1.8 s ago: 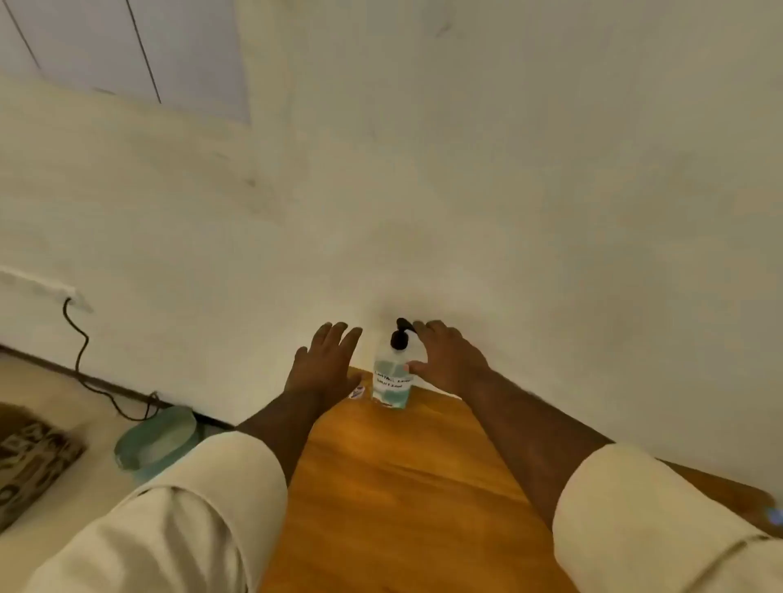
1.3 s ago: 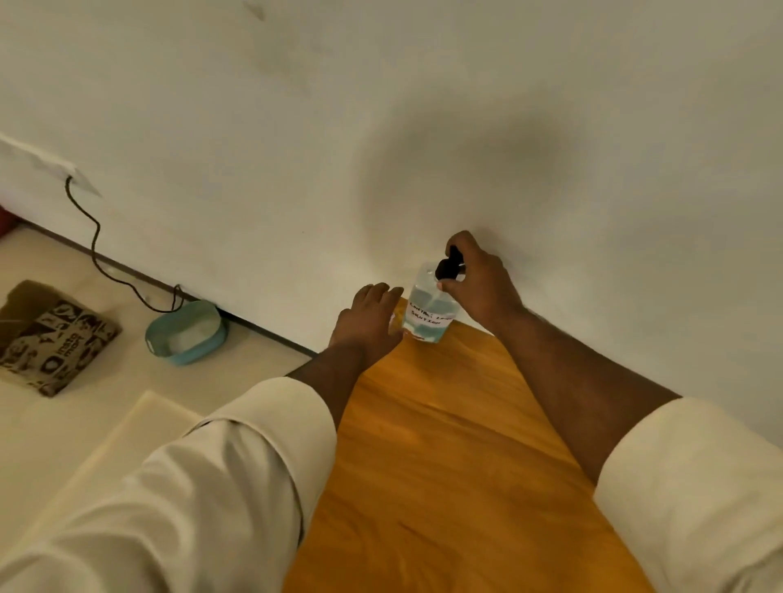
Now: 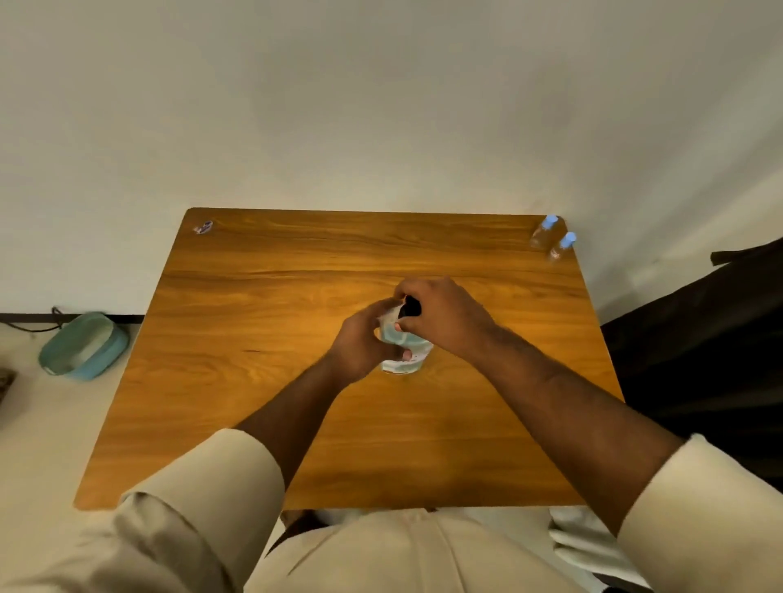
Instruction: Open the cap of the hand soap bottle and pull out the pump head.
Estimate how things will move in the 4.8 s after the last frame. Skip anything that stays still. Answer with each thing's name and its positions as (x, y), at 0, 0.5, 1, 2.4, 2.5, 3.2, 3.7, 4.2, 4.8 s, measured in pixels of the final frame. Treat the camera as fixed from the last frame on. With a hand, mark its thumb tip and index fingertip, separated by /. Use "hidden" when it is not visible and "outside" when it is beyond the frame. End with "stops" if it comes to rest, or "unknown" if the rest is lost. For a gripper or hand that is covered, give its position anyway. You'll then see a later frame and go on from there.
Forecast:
black pump head with white tube: (410, 307) (404, 306) (411, 304) (409, 307) (409, 308) (412, 306) (417, 283) (414, 264) (443, 254)
left hand: (409, 361)/(400, 304) (406, 356)/(402, 304) (403, 357)/(398, 299) (402, 360)/(401, 301) (401, 360)/(399, 300) (401, 361)/(398, 301) (400, 360)/(398, 300) (400, 360)/(398, 300) (398, 356)/(391, 289)
right hand: (397, 323)/(396, 301) (398, 319)/(399, 301) (395, 311)/(408, 291) (393, 328)/(399, 270) (388, 324)/(401, 275) (398, 323)/(428, 260) (410, 300)/(445, 223) (409, 275)/(415, 220) (429, 269)/(437, 217)

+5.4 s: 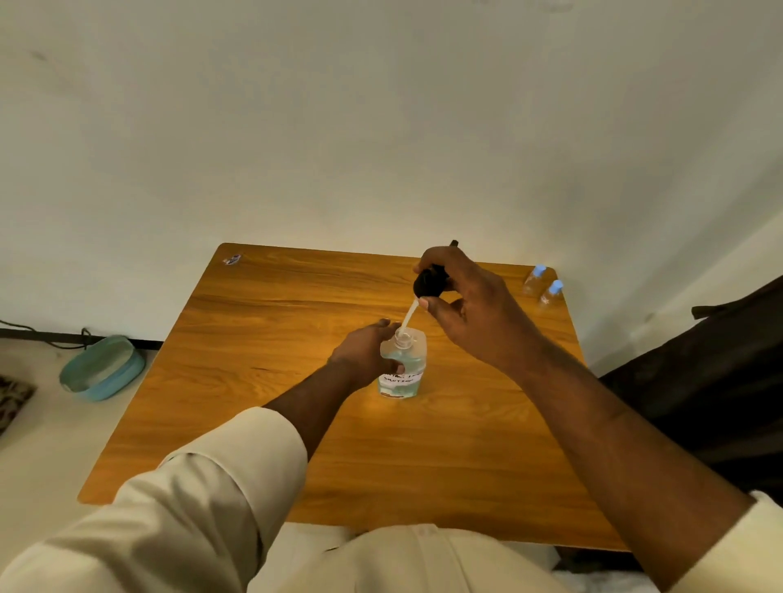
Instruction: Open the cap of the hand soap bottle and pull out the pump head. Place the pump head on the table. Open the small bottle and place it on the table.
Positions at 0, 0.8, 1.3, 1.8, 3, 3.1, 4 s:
black pump head with white tube: (431, 282) (365, 265) (273, 307) (275, 326) (307, 266) stops
left hand: (403, 370)/(399, 321) (354, 346)/(347, 301) (264, 354)/(259, 318) (252, 376)/(253, 329) (346, 295)/(331, 272) (377, 288)/(362, 262) (502, 324)/(491, 297)
right hand: (422, 305)/(416, 268) (376, 290)/(341, 243) (306, 317)/(251, 313) (301, 325)/(287, 335) (421, 262)/(397, 257) (451, 266)/(427, 258) (557, 287)/(545, 267)

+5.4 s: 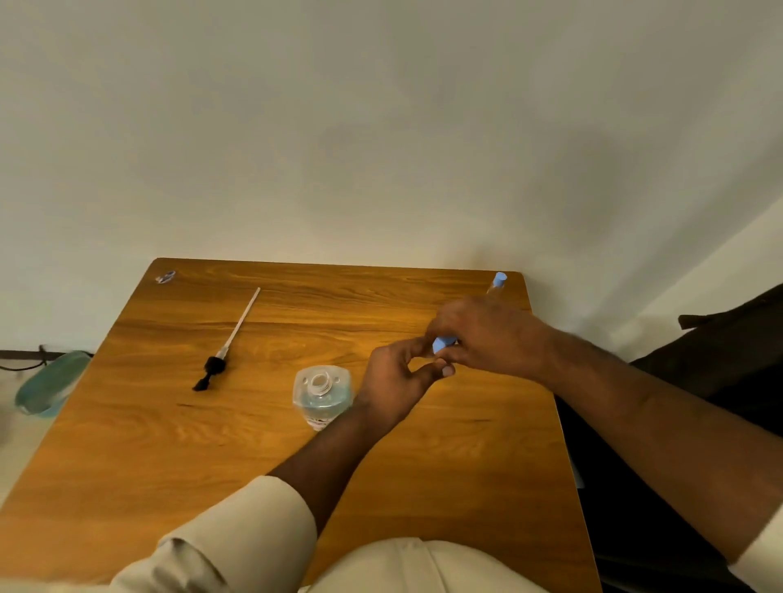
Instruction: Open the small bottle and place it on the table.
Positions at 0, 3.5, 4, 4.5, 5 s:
small clear bottle: (431, 356) (402, 370) stops
small blue cap: (442, 345) (358, 519) (445, 384) (426, 378) (427, 377)
left hand: (448, 364)/(447, 348) (419, 388)/(375, 325) (411, 397)/(377, 340) (419, 392)/(377, 342) (466, 319)/(427, 279)
right hand: (434, 351)/(428, 341) (366, 526)/(349, 521) (443, 387)/(439, 377) (423, 385)/(418, 369) (502, 290)/(506, 272)

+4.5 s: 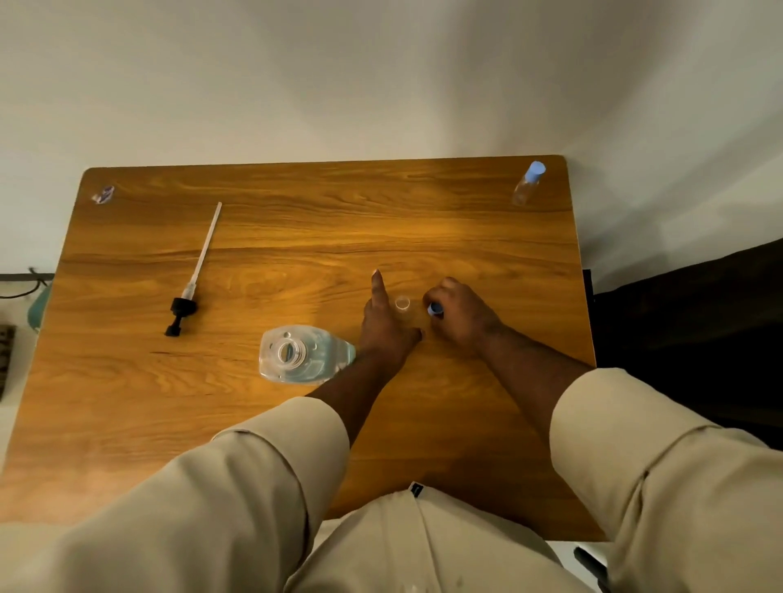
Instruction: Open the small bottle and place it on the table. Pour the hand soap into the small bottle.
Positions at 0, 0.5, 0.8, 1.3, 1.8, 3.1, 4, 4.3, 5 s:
small clear bottle: (525, 190) (525, 190) (526, 193) (476, 286) (419, 379) (405, 354) (399, 371) (309, 437) (201, 364)
small blue cap: (535, 171) (535, 171) (530, 179) (508, 272) (436, 383) (453, 354) (440, 346) stops
left hand: (425, 331)/(372, 271) (486, 239)/(433, 184) (478, 235)/(443, 183) (495, 310)/(472, 256) (442, 383)/(436, 344) (422, 364)/(413, 340) (417, 386)/(415, 365) (321, 462)/(315, 418) (208, 390)/(189, 333)
right hand: (430, 319)/(424, 298) (540, 195)/(547, 166) (529, 189)/(521, 168) (483, 273)/(502, 277) (433, 417)/(385, 357) (449, 367)/(446, 344) (432, 381)/(446, 344) (336, 413)/(354, 345) (264, 394)/(340, 322)

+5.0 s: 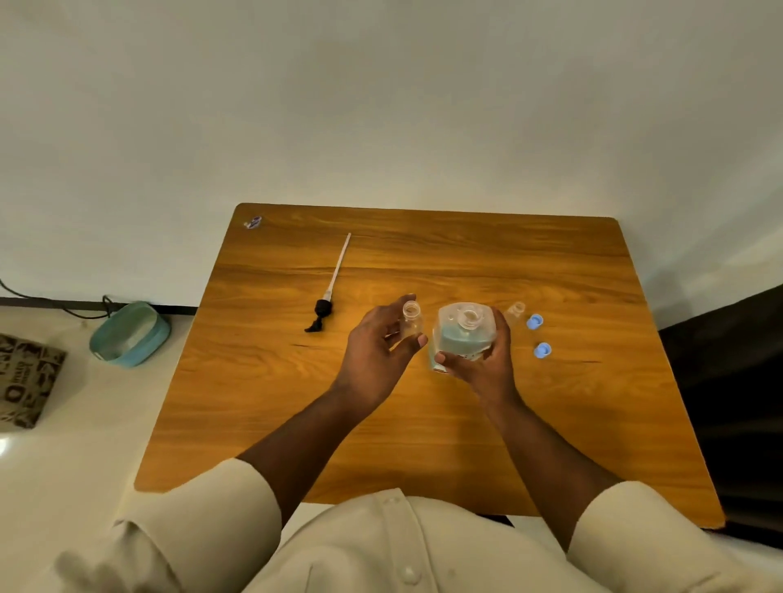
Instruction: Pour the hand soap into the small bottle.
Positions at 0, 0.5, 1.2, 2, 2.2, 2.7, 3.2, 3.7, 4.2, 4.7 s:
clear hand soap bottle: (462, 335) (455, 317) (489, 226) (489, 181) (490, 179) (494, 173) (493, 169) (490, 168) stops
small clear bottle: (411, 320) (408, 316) (423, 292) (412, 272) (413, 271) (413, 270) (413, 268) (409, 268) stops
left hand: (421, 337)/(411, 294) (419, 336)/(406, 284) (429, 317)/(424, 249) (420, 297)/(409, 219) (423, 294)/(409, 220) (421, 294)/(411, 220) (421, 292)/(409, 219) (418, 290)/(407, 217) (416, 293)/(403, 221) (414, 293)/(400, 217)
right hand: (437, 358)/(487, 310) (423, 339)/(470, 288) (456, 263)/(486, 185) (459, 233)/(470, 150) (463, 234)/(471, 149) (463, 232)/(472, 149) (464, 228)/(470, 146) (465, 227)/(468, 144) (462, 227)/(466, 145) (463, 221)/(463, 145)

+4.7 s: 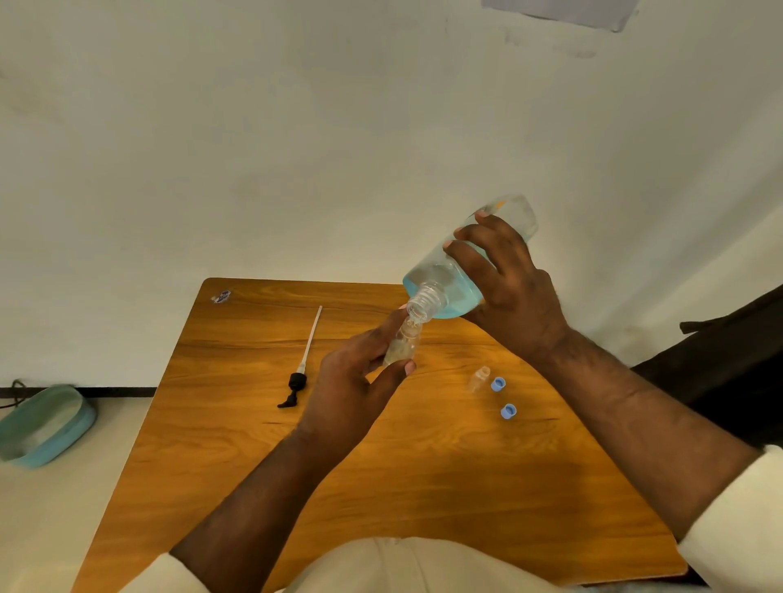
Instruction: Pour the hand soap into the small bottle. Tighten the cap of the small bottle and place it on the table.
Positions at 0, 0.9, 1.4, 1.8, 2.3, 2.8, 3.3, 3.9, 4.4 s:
clear hand soap bottle: (464, 260) (462, 257) (463, 257) (463, 260) (437, 310) (426, 375) stops
small clear bottle: (403, 342) (402, 340) (403, 340) (402, 340) (405, 353) (414, 369) (456, 376) (501, 379) (516, 374)
small blue cap: (508, 411) (508, 411) (508, 411) (508, 411) (508, 411) (508, 411) (508, 411) (504, 426) (554, 341)
left hand: (410, 364)/(400, 300) (409, 360)/(396, 298) (408, 360)/(396, 297) (408, 360)/(396, 297) (412, 373)/(398, 315) (424, 387)/(410, 348) (463, 393)/(455, 359) (511, 396)/(502, 364) (526, 391)/(517, 355)
right hand: (445, 300)/(448, 244) (441, 301)/(446, 242) (442, 300)/(446, 240) (440, 303)/(447, 242) (418, 333)/(449, 274) (407, 394)/(429, 348) (454, 409)/(464, 364) (508, 428)/(496, 423) (558, 355)/(549, 329)

